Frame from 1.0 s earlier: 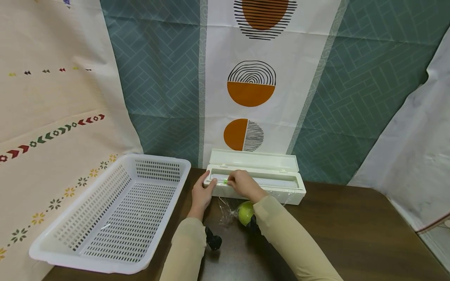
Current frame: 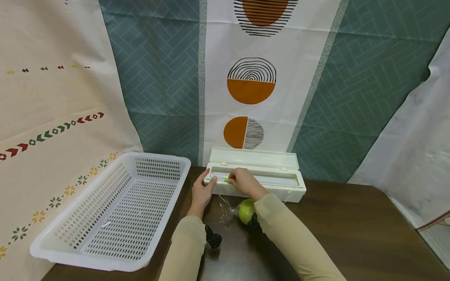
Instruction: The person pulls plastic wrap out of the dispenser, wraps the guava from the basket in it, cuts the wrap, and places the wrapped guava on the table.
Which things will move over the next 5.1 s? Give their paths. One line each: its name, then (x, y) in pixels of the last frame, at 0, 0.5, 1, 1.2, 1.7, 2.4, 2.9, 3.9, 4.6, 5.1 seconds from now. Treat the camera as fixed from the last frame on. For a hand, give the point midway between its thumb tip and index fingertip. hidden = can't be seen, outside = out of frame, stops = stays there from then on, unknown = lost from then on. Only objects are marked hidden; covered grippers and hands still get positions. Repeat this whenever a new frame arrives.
small green slide cutter: (226, 180) (227, 180) (228, 180) (228, 180) (228, 180) (230, 180) (230, 180) (234, 180) stops
right hand: (225, 181) (226, 181) (226, 181) (227, 182) (228, 181) (229, 182) (230, 182) (233, 183) stops

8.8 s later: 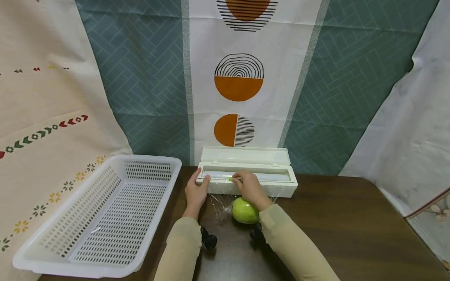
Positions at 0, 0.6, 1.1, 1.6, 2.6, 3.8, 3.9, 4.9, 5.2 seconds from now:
small green slide cutter: (231, 179) (232, 179) (233, 179) (233, 179) (236, 178) (238, 179) stops

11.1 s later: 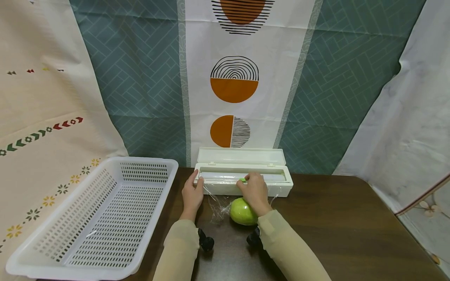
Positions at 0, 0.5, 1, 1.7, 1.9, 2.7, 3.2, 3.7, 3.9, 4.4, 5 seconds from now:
small green slide cutter: (243, 180) (244, 180) (244, 180) (245, 180) (245, 180) (245, 180) (244, 180) (243, 180) (243, 181) (247, 180) (255, 180)
right hand: (240, 182) (241, 181) (240, 182) (241, 182) (241, 182) (241, 179) (241, 181) (242, 182) (242, 182) (246, 182) (252, 181)

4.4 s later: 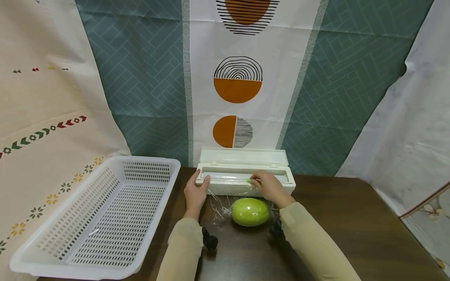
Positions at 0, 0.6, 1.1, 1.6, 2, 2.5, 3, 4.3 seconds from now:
small green slide cutter: (250, 180) (257, 181) (257, 181) (257, 182) (258, 182) (259, 182) (261, 183) (265, 183)
right hand: (248, 183) (254, 182) (254, 182) (254, 183) (255, 183) (256, 183) stops

